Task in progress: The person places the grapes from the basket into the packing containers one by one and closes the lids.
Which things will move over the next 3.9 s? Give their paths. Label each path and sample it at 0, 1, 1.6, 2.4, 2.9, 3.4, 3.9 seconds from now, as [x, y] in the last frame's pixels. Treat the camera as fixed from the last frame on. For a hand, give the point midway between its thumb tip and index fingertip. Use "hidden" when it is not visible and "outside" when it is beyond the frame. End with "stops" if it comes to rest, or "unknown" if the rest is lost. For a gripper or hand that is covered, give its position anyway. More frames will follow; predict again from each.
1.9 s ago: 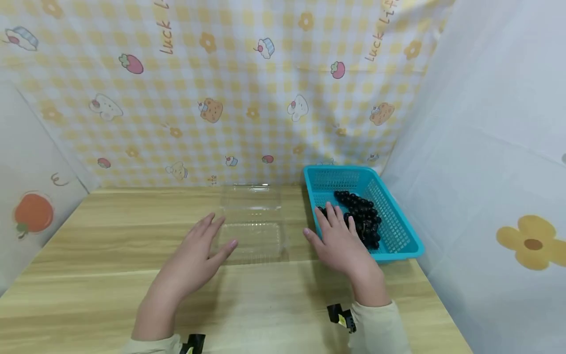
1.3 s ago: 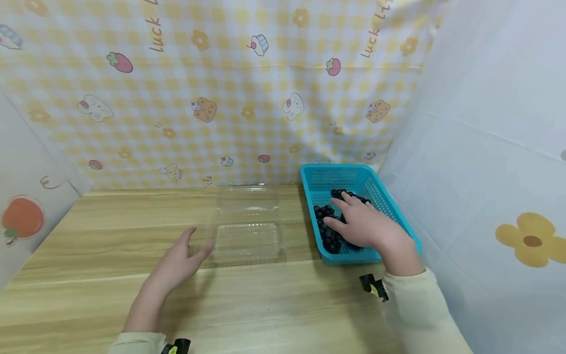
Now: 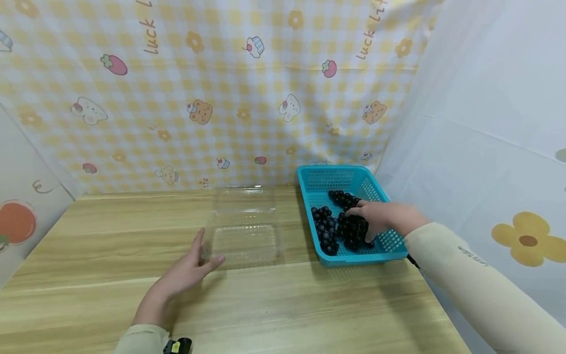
large bunch of black grapes: [352, 220] [350, 220] [349, 220] [349, 217] [354, 214] [355, 209] [359, 202]
right hand: [353, 227] [348, 234] [343, 236] [346, 227] [349, 218] [356, 213] [362, 202]

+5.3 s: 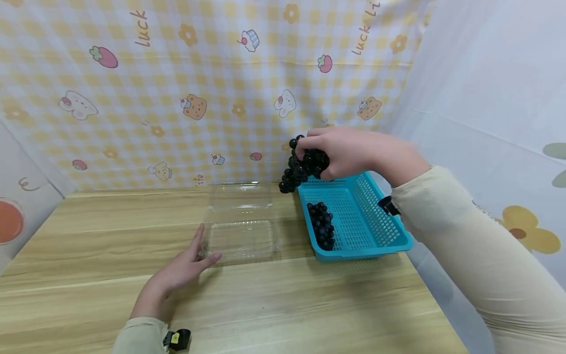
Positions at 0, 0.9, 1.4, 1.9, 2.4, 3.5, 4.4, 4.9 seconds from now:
large bunch of black grapes: [303, 165] [262, 182] [238, 199] [223, 214] [220, 227] [235, 227] stops
right hand: [311, 167] [269, 184] [244, 200] [227, 216] [223, 228] [250, 234] [254, 218] [241, 216]

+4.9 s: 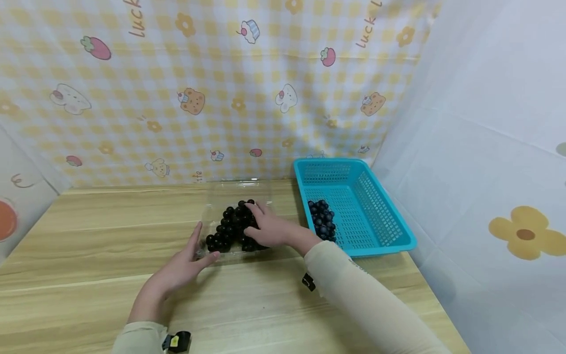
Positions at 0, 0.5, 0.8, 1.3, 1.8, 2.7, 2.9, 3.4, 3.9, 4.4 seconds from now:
large bunch of black grapes: [237, 227] [236, 226] [235, 224] [235, 222] [230, 225] [242, 219] [242, 217] [242, 217] [242, 214] [242, 211]
right hand: [241, 215] [243, 222] [246, 224] [244, 219] [228, 219] [222, 261] [216, 257] [211, 251] [209, 248] [217, 243]

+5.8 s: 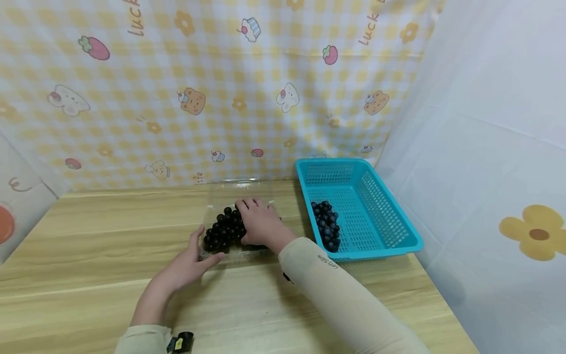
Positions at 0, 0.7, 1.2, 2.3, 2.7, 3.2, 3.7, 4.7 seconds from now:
right hand: [233, 223] [230, 220] [235, 211] [234, 222] [233, 220] [252, 198] [309, 191] [329, 228]

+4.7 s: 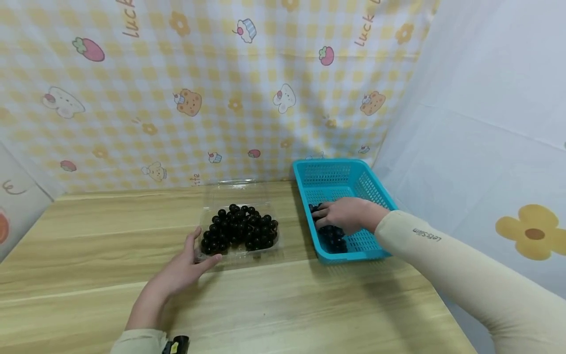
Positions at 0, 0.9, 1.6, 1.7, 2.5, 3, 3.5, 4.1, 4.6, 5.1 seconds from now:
small bunch of blue-black grapes: [330, 232] [347, 220] [351, 222] [350, 223] [346, 210] [320, 196] [274, 208] [221, 232] [219, 241] [218, 237]
right hand: [327, 229] [338, 211] [341, 223] [341, 226] [335, 209] [308, 192] [265, 209] [230, 232] [218, 241] [218, 237]

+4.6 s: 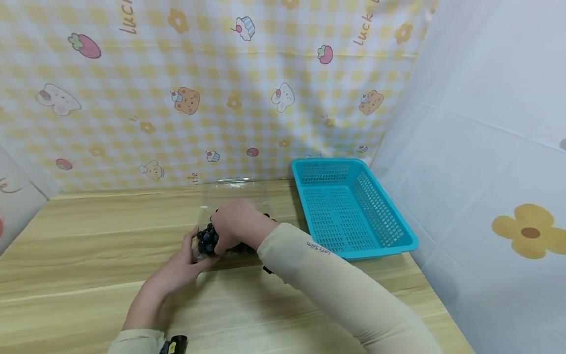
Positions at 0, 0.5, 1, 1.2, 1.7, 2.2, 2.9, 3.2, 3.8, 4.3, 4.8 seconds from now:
right hand: [216, 241] [216, 236] [215, 241] [213, 239] [227, 238] [224, 241] [219, 237] [207, 246] [212, 248] [213, 249] [210, 264]

